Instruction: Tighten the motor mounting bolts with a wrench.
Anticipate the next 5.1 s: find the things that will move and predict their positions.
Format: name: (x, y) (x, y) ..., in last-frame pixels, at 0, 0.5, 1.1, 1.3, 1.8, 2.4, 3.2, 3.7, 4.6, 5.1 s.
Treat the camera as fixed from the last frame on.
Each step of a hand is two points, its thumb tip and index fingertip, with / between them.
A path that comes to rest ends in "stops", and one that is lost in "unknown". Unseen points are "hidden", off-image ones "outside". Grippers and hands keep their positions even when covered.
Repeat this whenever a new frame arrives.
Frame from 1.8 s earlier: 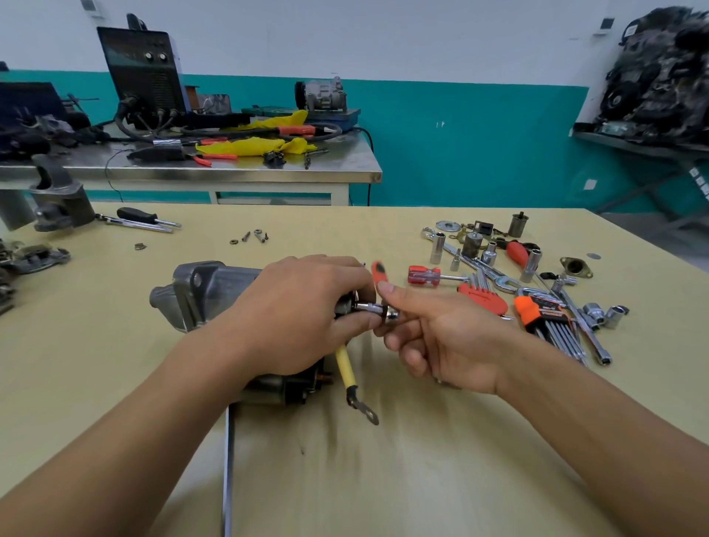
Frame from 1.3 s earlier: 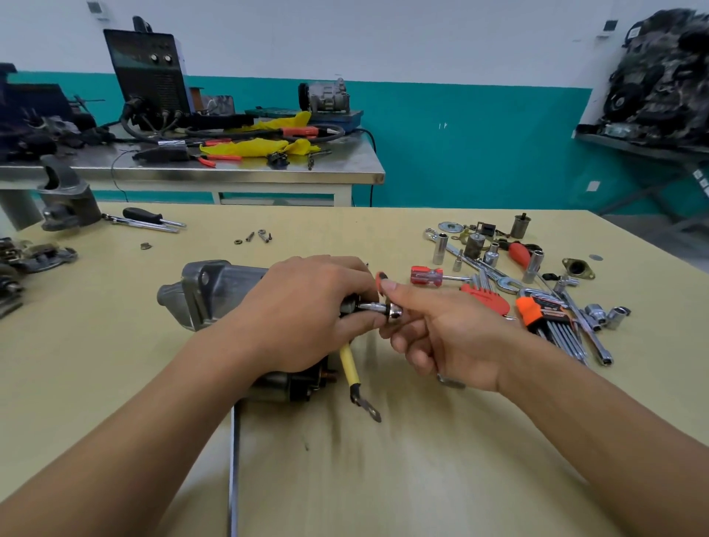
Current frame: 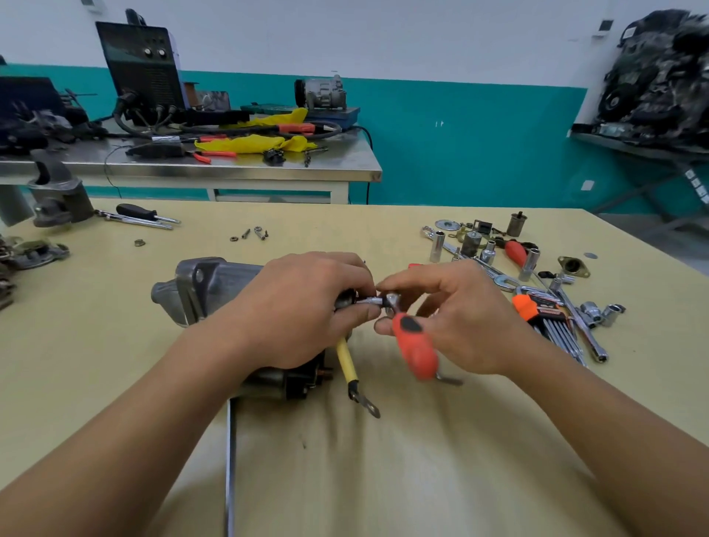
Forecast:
ratchet wrench with red handle: (408, 331) (403, 278) (397, 235) (386, 268) (391, 253) (395, 232) (383, 271) (388, 261) (381, 261) (406, 243)
right hand: (373, 327)/(369, 301) (370, 315)/(369, 307) (370, 297)/(374, 310) (368, 283)/(371, 322) (371, 291)/(371, 318) (373, 295)/(372, 316) (365, 277)/(370, 322) (365, 280)/(372, 324) (365, 274)/(366, 320) (365, 302)/(364, 310)

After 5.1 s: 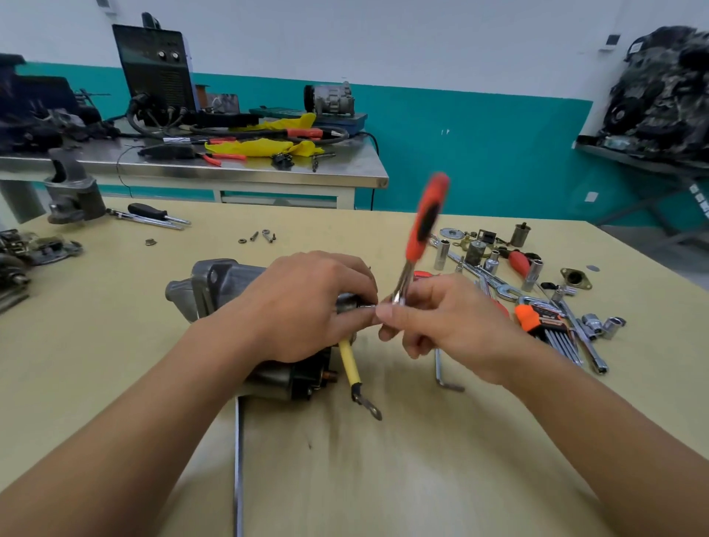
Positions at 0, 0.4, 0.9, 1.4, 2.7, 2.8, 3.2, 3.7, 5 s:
ratchet wrench with red handle: (414, 251) (422, 294) (423, 298) (406, 249) (395, 241) (387, 261) (395, 300) (387, 255) (403, 274)
left hand: (386, 308)/(381, 306) (382, 313)/(382, 309) (381, 310)/(381, 308) (380, 309)/(380, 308) (351, 382)/(340, 291) (351, 378)/(337, 290) (350, 377)/(336, 288) stops
right hand: (373, 307)/(372, 315) (374, 321)/(373, 317) (367, 322)/(372, 318) (371, 293)/(370, 312) (367, 282)/(382, 325) (371, 272)/(378, 324) (359, 319)/(374, 325) (366, 271)/(372, 320) (359, 271)/(384, 326)

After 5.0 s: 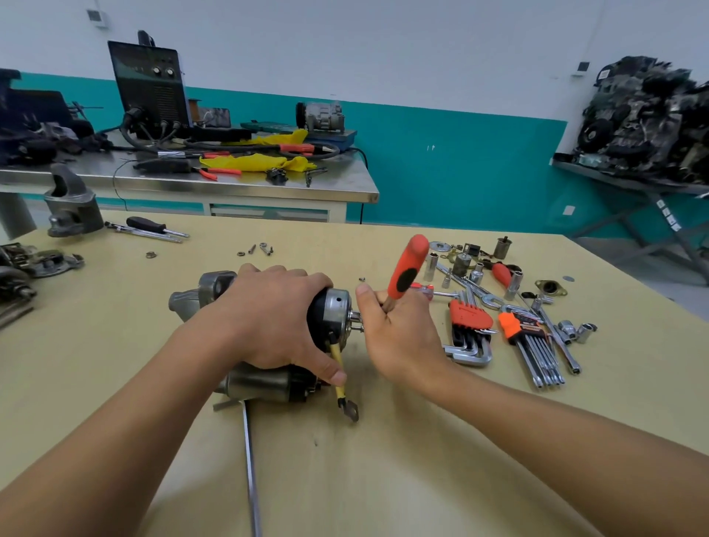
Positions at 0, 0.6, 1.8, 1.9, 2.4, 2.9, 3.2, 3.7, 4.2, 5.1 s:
ratchet wrench with red handle: (398, 285) (402, 267) (480, 291) (484, 289) (467, 254) (454, 270) (463, 280) (426, 284) (449, 280) (457, 277)
grey and black starter motor: (264, 328) (269, 327) (291, 297) (290, 309) (296, 326) (300, 334) (289, 328) stops
left hand: (351, 379)/(335, 294) (344, 370)/(330, 306) (339, 327)/(332, 268) (339, 345)/(335, 281) (355, 365)/(323, 305) (374, 384)/(330, 325) (444, 344)/(427, 297) (431, 329)/(418, 326) (430, 329)/(413, 323) (434, 322)/(408, 328)
right hand: (358, 282)/(382, 332) (360, 280)/(369, 317) (427, 265)/(411, 301) (432, 266)/(415, 301) (421, 254)/(423, 286) (418, 275)/(424, 324) (422, 289)/(428, 326) (414, 291)/(419, 341) (426, 322)/(417, 335) (428, 334)/(414, 329)

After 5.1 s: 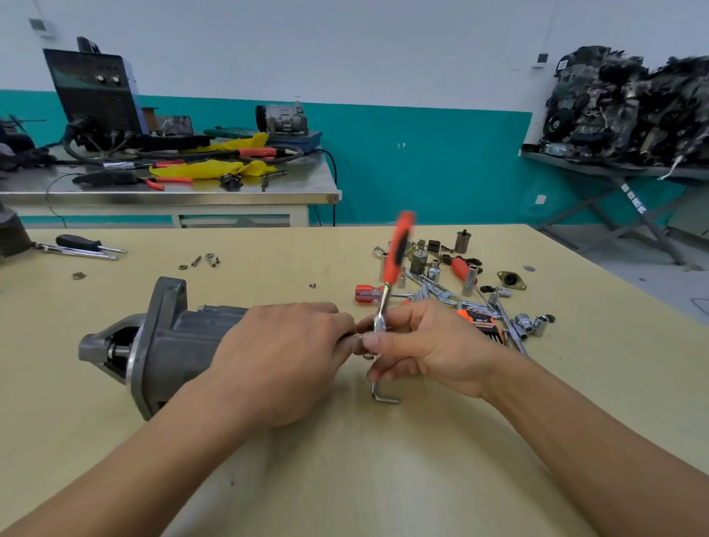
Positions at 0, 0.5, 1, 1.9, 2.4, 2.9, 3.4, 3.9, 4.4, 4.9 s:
ratchet wrench with red handle: (390, 279) (378, 277) (361, 312) (367, 295) (400, 301) (402, 310) (383, 284) (360, 299) (365, 291) (366, 281)
left hand: (366, 331)/(346, 337) (368, 339)/(351, 337) (365, 344)/(353, 336) (359, 340)/(349, 344) (360, 335)/(350, 343) (359, 338)/(348, 344) (360, 340)/(343, 347) (356, 342)/(347, 344) (354, 347)/(343, 351) (353, 342)/(340, 353)
right hand: (359, 344)/(348, 339) (358, 341)/(347, 345) (354, 331)/(351, 356) (351, 343)/(347, 354) (354, 362)/(346, 340) (354, 362)/(346, 339) (350, 348)/(345, 342) (348, 328)/(344, 350) (348, 335)/(341, 347) (348, 344)/(340, 345)

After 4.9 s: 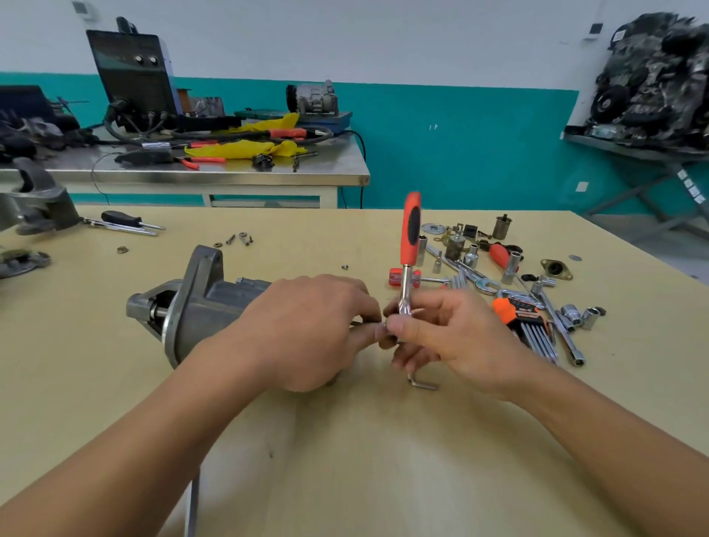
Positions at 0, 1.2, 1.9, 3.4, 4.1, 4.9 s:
ratchet wrench with red handle: (409, 261) (388, 297) (421, 308) (384, 298) (421, 323) (407, 288)
left hand: (392, 324)/(377, 334) (386, 331)/(372, 328) (384, 325)/(374, 332) (377, 329)/(368, 325) stops
right hand: (388, 325)/(380, 327) (381, 312)/(369, 338) (373, 337)/(367, 327) (376, 304)/(372, 331) (366, 345)/(388, 327) (364, 347)/(381, 330)

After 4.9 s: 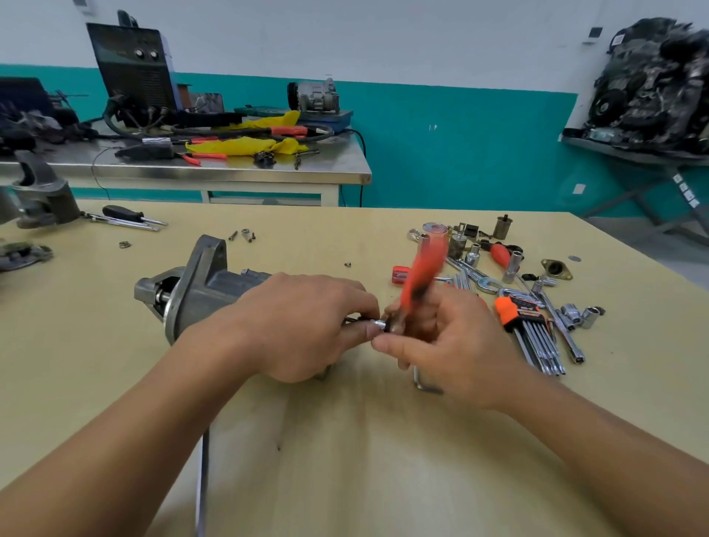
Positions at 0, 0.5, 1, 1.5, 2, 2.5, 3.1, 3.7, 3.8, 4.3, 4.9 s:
ratchet wrench with red handle: (414, 286) (404, 353) (419, 345) (421, 314) (427, 309) (421, 277) (400, 289) (402, 282) (407, 279) (402, 275) (390, 295)
right hand: (371, 343)/(388, 326) (371, 348)/(387, 333) (368, 347)/(383, 329) (365, 340)/(379, 331) (371, 340)/(368, 331) (373, 322)/(372, 337) (378, 307)/(374, 331) (375, 308)/(374, 328) (369, 333)/(373, 332) (371, 325)/(374, 326) (374, 308)/(366, 326)

